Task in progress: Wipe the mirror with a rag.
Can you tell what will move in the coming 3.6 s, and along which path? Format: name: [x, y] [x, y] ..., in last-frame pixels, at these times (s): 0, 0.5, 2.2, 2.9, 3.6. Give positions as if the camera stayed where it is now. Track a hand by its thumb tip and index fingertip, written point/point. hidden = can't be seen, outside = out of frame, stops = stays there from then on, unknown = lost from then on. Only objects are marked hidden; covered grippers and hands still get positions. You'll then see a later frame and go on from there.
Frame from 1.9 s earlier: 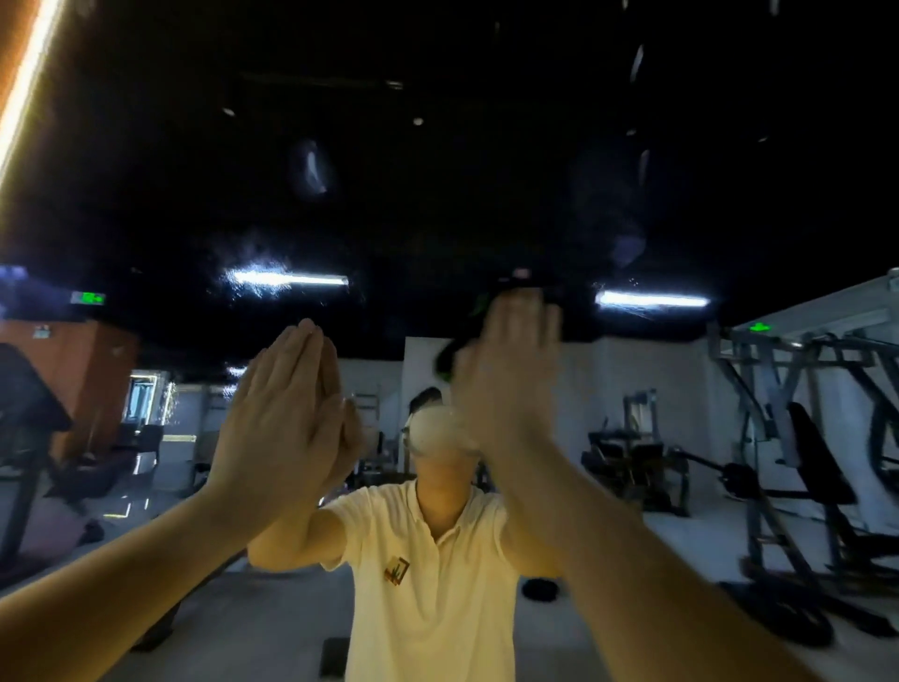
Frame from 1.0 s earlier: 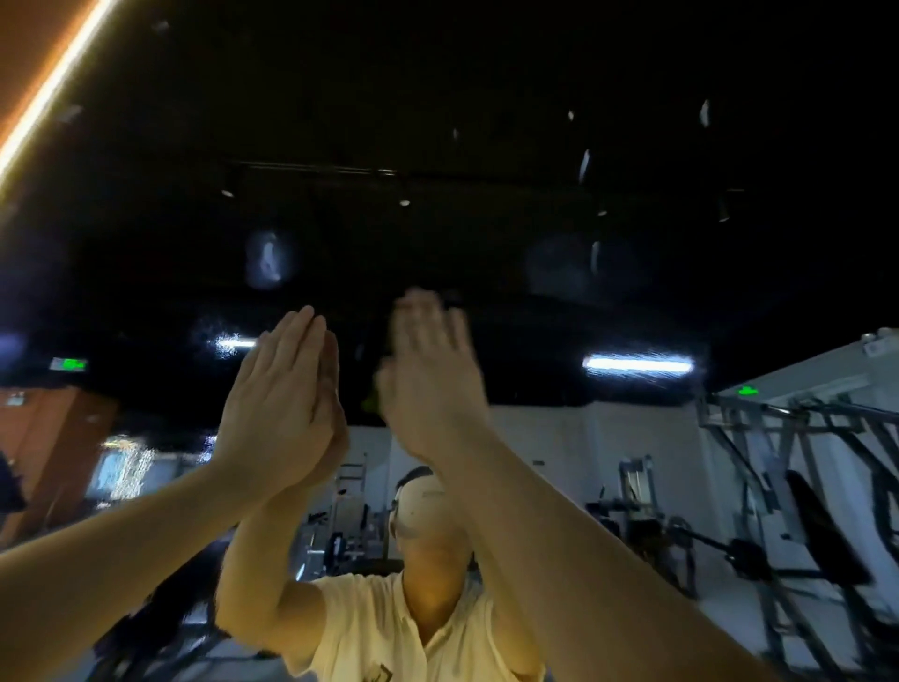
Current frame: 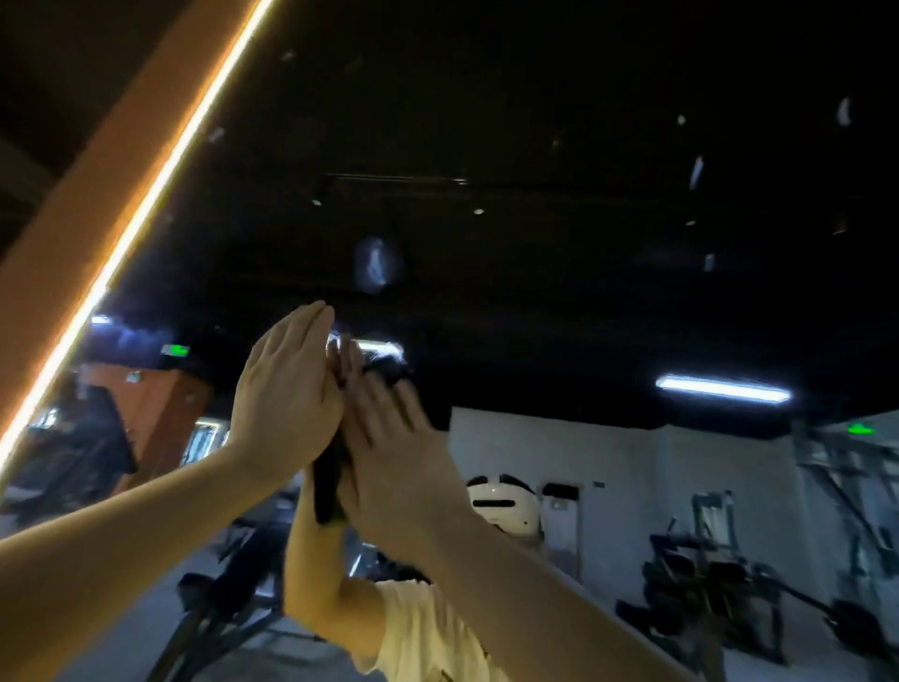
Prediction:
green and black rag: [351, 436] [409, 321] [325, 506] outside outside
left hand: [326, 364]/[323, 317] [274, 412]/[270, 357] [164, 581]/[200, 513] outside/[176, 637] outside
right hand: [339, 461]/[345, 391] [383, 324]/[416, 281] [320, 505]/[355, 441] outside outside

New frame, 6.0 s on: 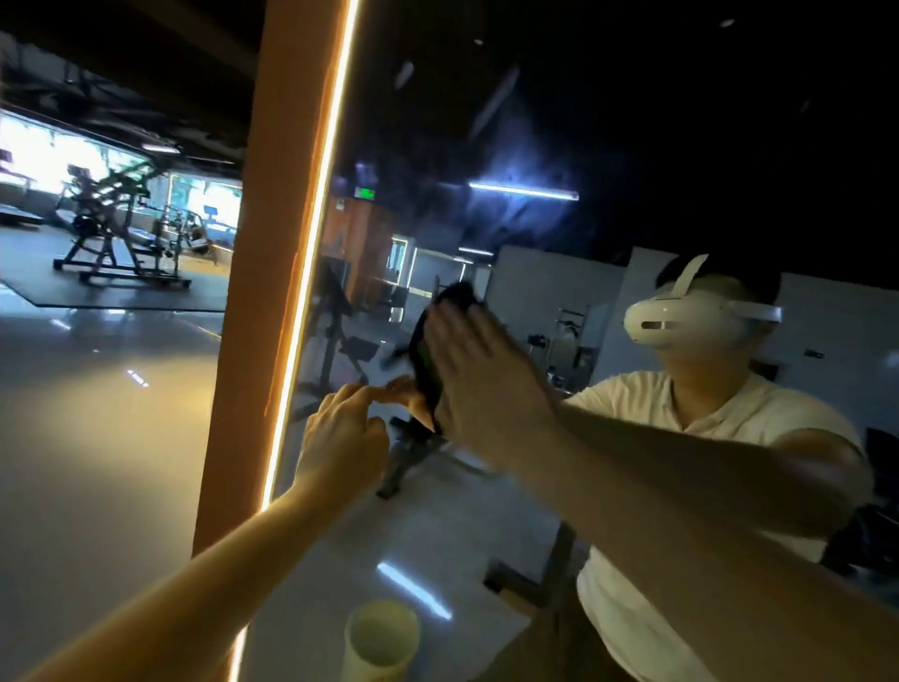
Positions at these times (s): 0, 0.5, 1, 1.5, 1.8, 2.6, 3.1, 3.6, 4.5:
green and black rag: [442, 352] [431, 414] [453, 596] [493, 521] [615, 397] [600, 208] [527, 95] [525, 56] [687, 116]
left hand: [370, 416]/[390, 388] [380, 414]/[391, 357] [400, 490]/[394, 412] [419, 499]/[403, 421] [419, 501]/[403, 421] [461, 354]/[449, 283] [413, 318]/[413, 261] [403, 259]/[402, 231] [466, 223]/[473, 221]
right hand: [427, 392]/[430, 312] [438, 433]/[434, 376] [456, 650]/[445, 574] [490, 556]/[492, 494] [601, 423]/[636, 350] [584, 225]/[637, 157] [508, 108]/[551, 23] [505, 73]/outside [674, 134]/[716, 32]

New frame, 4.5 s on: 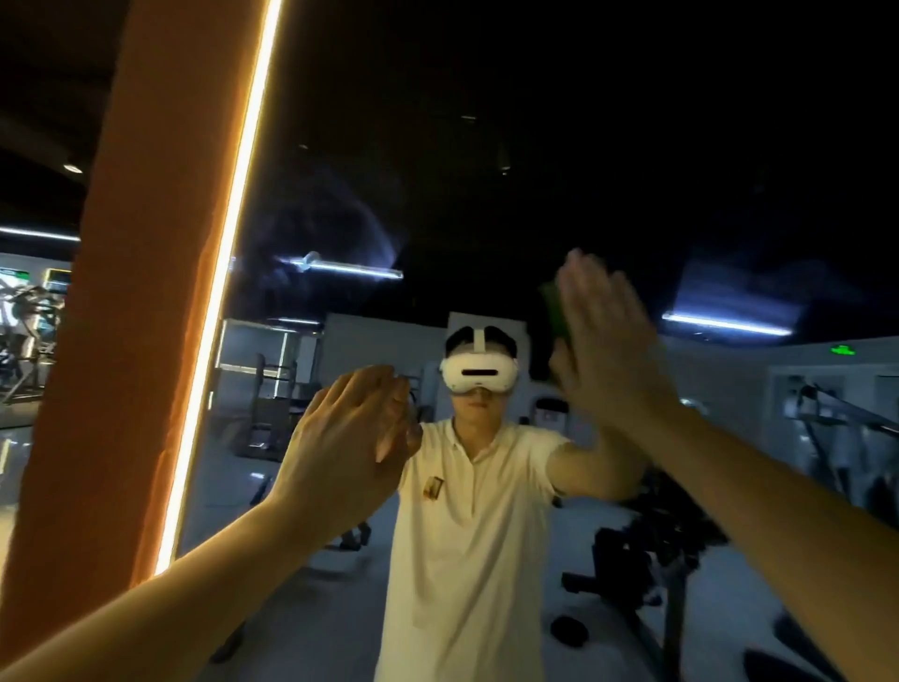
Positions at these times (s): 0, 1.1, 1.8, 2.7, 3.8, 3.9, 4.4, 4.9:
green and black rag: [562, 323] [503, 433] [554, 525] [669, 619] outside outside [714, 576] [802, 615]
left hand: [407, 428]/[400, 410] [490, 417]/[492, 384] [542, 474]/[532, 412] [588, 576]/[566, 500] outside outside/[652, 674] [704, 608]/[712, 553] [822, 651]/[822, 572]
right hand: [556, 336]/[571, 269] [494, 466]/[492, 410] [543, 563]/[533, 509] [684, 658]/[674, 589] outside outside [741, 601]/[730, 603] outside

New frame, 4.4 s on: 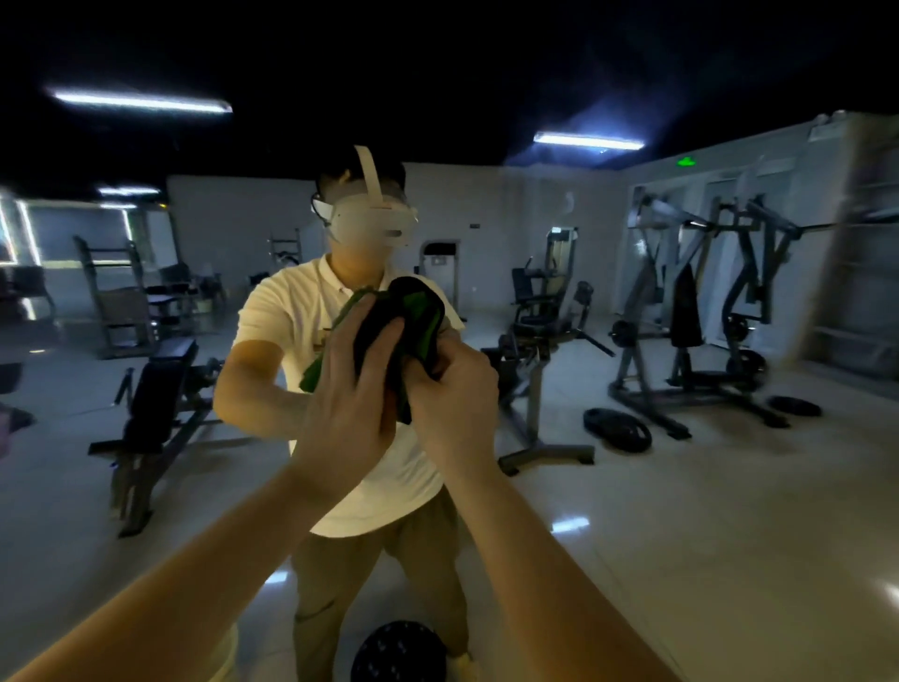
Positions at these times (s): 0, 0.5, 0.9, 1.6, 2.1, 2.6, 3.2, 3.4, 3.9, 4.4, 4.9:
green and black rag: [393, 337] [480, 355] [509, 463] [551, 395] [586, 338] [547, 203] [482, 86] [618, 216] [647, 121] [297, 69] [661, 100]
left hand: [388, 367]/[386, 316] [499, 379]/[495, 314] [500, 492]/[532, 431] [556, 421]/[559, 355] [596, 356]/[576, 299] [570, 197]/[511, 144] [509, 76]/[428, 11] [618, 241]/[628, 145] [652, 143]/[648, 58] [333, 60]/[210, 3] [692, 102]/[647, 26]
right hand: [414, 353]/[412, 358] [622, 384]/[614, 383] [638, 402]/[649, 349] [682, 348]/[687, 291] [658, 392]/[670, 333] [711, 321]/[715, 269] [699, 131]/[712, 65] [681, 122]/[694, 62] [674, 130]/[694, 67] [660, 119]/[698, 62] [851, 154]/[848, 114]

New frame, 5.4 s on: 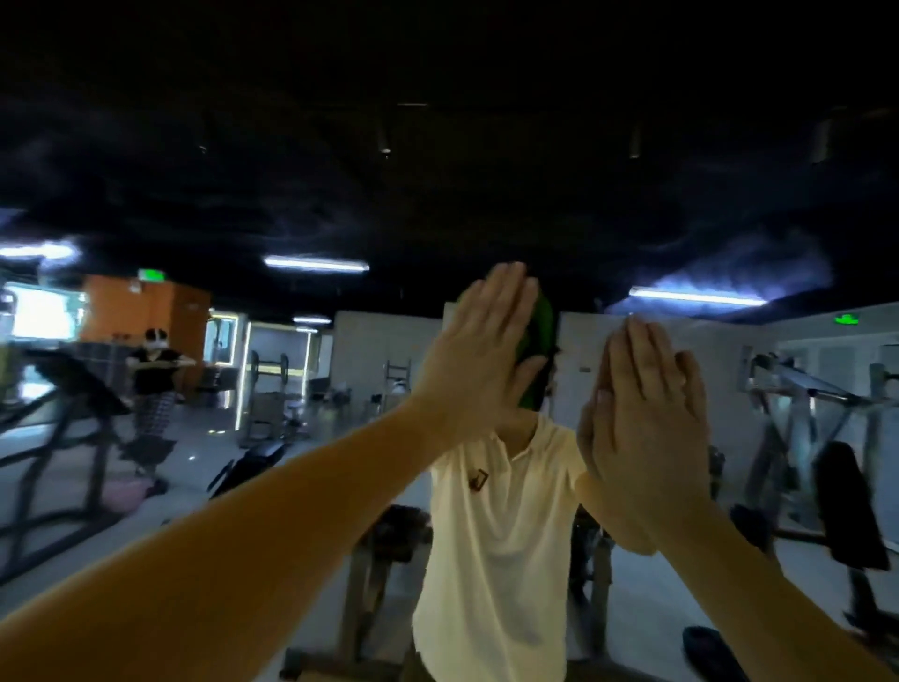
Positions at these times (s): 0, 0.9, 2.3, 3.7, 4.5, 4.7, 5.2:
green and black rag: [527, 340] [405, 397] [436, 581] outside outside outside outside
left hand: [535, 351]/[522, 279] [424, 415]/[396, 339] [444, 609]/[436, 525] outside outside outside outside/[498, 632]
right hand: [606, 393]/[628, 335] [560, 439]/[576, 379] [526, 607]/[542, 527] outside outside outside outside

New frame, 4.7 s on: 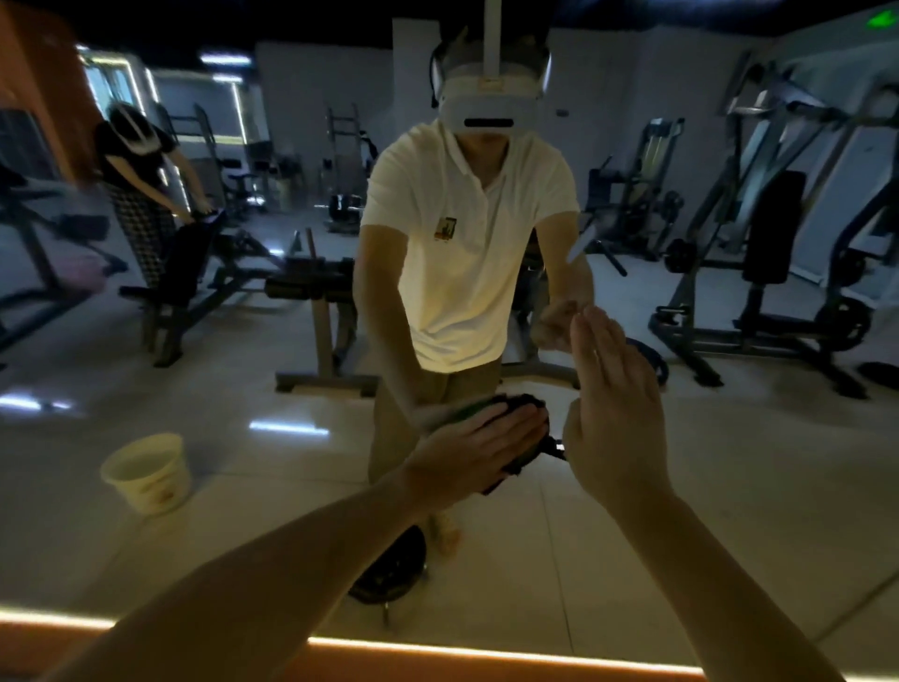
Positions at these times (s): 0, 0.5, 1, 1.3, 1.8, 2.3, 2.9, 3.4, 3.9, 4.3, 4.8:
green and black rag: [503, 433] [356, 326] [421, 279] [538, 250] [501, 210] [606, 234] [690, 173] [518, 10] outside outside outside
left hand: [506, 464]/[532, 414] [382, 342]/[338, 273] [448, 303]/[416, 218] [568, 255]/[498, 193] [513, 204]/[441, 149] [612, 255]/[616, 165] [696, 196]/[732, 81] outside [607, 23]/outside outside outside
right hand: [591, 392]/[587, 320] [590, 351]/[634, 274] [696, 303]/[739, 213] [687, 310]/[726, 211] [786, 256]/[823, 152] [766, 238]/[802, 135] [757, 153]/[784, 60] [758, 165]/[780, 62] [772, 139]/[775, 62] [771, 55]/outside [830, 15]/outside

